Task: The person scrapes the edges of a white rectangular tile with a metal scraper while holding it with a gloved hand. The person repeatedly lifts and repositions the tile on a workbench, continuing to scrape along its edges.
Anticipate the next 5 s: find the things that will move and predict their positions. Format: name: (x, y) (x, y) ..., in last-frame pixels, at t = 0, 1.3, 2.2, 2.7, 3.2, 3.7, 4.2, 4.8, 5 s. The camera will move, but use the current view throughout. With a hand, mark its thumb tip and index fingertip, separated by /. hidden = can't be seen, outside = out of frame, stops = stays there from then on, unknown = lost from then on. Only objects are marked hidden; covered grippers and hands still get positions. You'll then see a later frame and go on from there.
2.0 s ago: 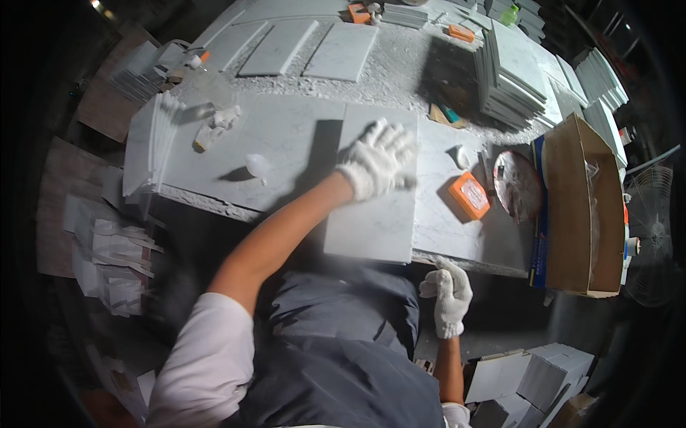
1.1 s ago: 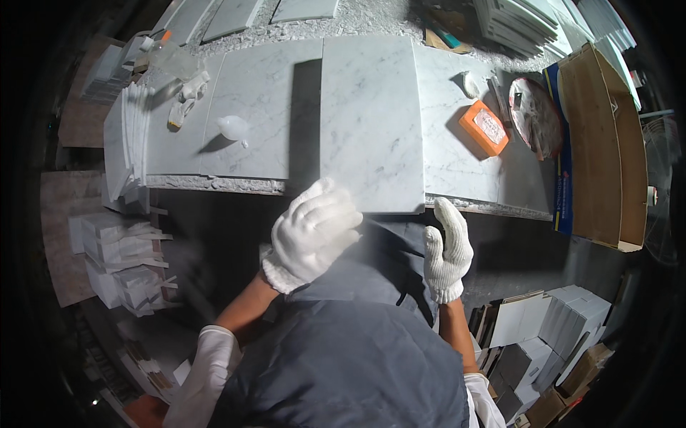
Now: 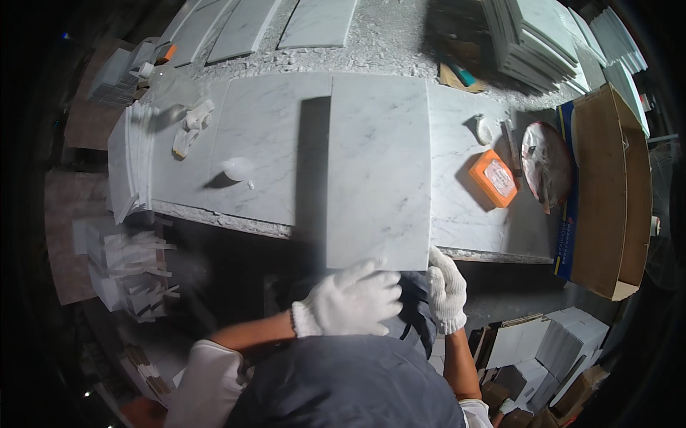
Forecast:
white marble tile: (379, 171) (380, 174) (370, 172) (370, 173) (371, 176) (270, 106) (127, 20) (176, 37) (192, 32)
left hand: (383, 327)/(396, 294) (326, 225)/(315, 200) (337, 201)/(326, 206) (330, 201)/(327, 192) (333, 200)/(328, 195) (216, 152)/(221, 153) (111, 48)/(117, 49) (166, 53)/(169, 57) (177, 48)/(181, 50)
right hand: (431, 268)/(430, 247) (424, 258)/(435, 234) (388, 273)/(407, 250) (388, 271)/(407, 249) (391, 274)/(408, 246) (397, 233)/(405, 205) (380, 154)/(389, 129) (407, 161)/(409, 145) (414, 167)/(417, 152)

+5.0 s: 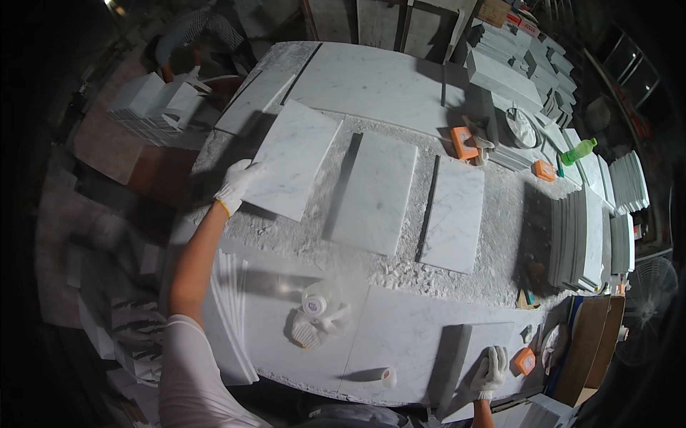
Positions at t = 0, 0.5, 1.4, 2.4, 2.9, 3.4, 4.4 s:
white marble tile: (478, 366) (478, 366) (478, 366) (478, 366) (468, 366) stops
left hand: (262, 165)/(263, 165) (268, 171)/(262, 173) (368, 427)/(358, 414) (460, 404)/(463, 393) (444, 391)/(447, 384) (441, 397)/(428, 392) (448, 397)/(430, 395)
right hand: (487, 361)/(491, 351) (489, 361)/(495, 351) (452, 376)/(461, 359) (476, 408)/(487, 395) (449, 418)/(454, 406) (487, 410)/(490, 399) (457, 404)/(490, 387)

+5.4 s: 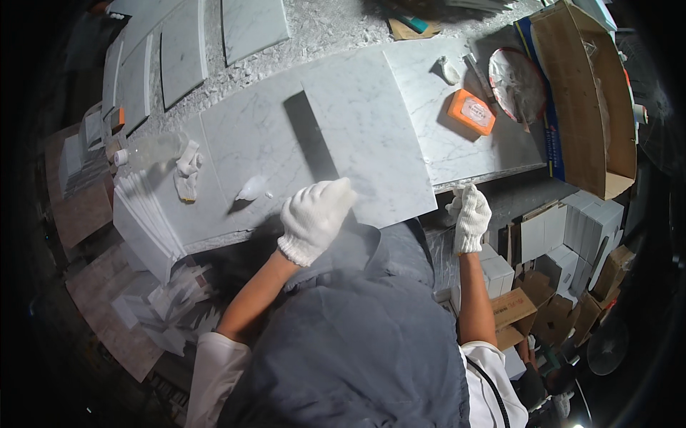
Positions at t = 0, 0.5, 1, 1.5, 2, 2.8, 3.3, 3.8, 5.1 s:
flat metal scraper: (479, 77) (479, 77) hidden hidden hidden (524, 114) (526, 111) (515, 105) (416, 194)
left hand: (355, 200)/(347, 187) (398, 241)/(411, 219) (379, 263)/(383, 254) (387, 263)/(393, 258) (386, 264)/(393, 258) (386, 254)/(381, 248) (393, 253)/(393, 247) (396, 254)/(394, 247) (399, 249)/(399, 245)
right hand: (467, 186)/(456, 188) (490, 147)/(504, 135) (451, 69)/(463, 54) (450, 58)/(463, 53) (449, 55)/(457, 52) (520, 124)/(540, 113) (531, 120)/(532, 112) (521, 114)/(520, 107) (434, 208)/(435, 195)

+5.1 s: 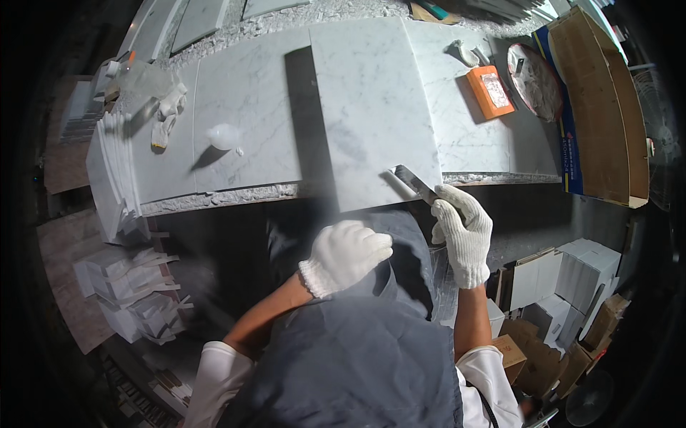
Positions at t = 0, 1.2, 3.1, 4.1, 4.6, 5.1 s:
flat metal scraper: (416, 184) (400, 179) (447, 156) stops
small translucent squeeze bottle: (224, 136) (220, 137) (341, 171) (345, 169) stops
left hand: (385, 252)/(386, 247) (241, 135)/(210, 132) (324, 183)/(340, 154) (322, 176)/(343, 154) stops
right hand: (438, 202)/(440, 188) (413, 203)/(417, 175) (444, 180)/(436, 170) stops

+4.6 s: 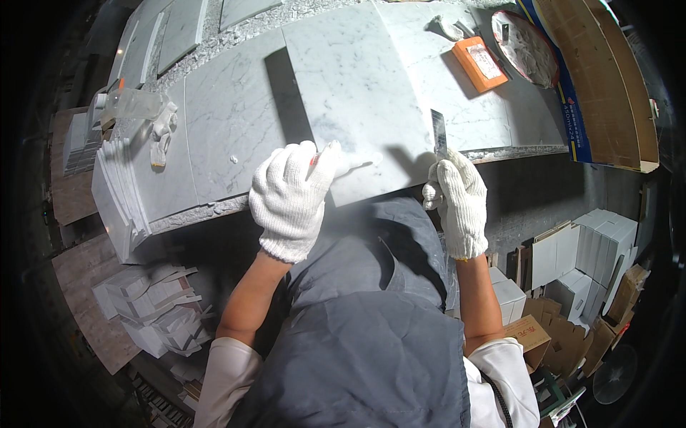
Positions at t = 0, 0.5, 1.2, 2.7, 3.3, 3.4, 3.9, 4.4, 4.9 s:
flat metal scraper: (438, 134) (439, 133) (438, 134) (438, 133) (507, 108) (524, 97) (527, 64) (529, 69) (419, 165)
small translucent squeeze bottle: (336, 163) (336, 162) (337, 162) (338, 163) (214, 131) (198, 132) (198, 150) stops
left hand: (316, 172)/(333, 148) (317, 170)/(334, 147) (319, 171)/(335, 146) (319, 171)/(335, 148) (228, 132)/(215, 124) (210, 129)/(198, 126) (210, 149)/(190, 146) (216, 182)/(187, 179) (363, 195)/(340, 158)
right hand: (442, 160)/(430, 152) (442, 161)/(430, 153) (442, 160)/(429, 153) (442, 156)/(428, 151) (507, 132)/(499, 121) (525, 109)/(525, 97) (530, 73)/(529, 69) (536, 77)/(533, 72) (442, 176)/(438, 165)

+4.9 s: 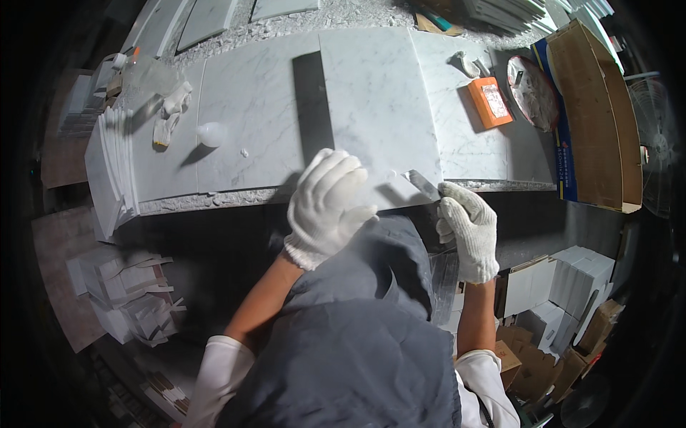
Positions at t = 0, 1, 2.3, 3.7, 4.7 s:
flat metal scraper: (424, 186) (453, 172) (453, 151) (386, 173) (385, 227)
left hand: (373, 207)/(358, 169) (393, 187)/(387, 131) (390, 234)/(404, 170) (359, 216)/(360, 212) (340, 159)/(335, 137)
right hand: (446, 199)/(441, 189) (468, 193)/(466, 178) (461, 180)/(461, 167) (415, 197)/(400, 170) (413, 248)/(396, 220)

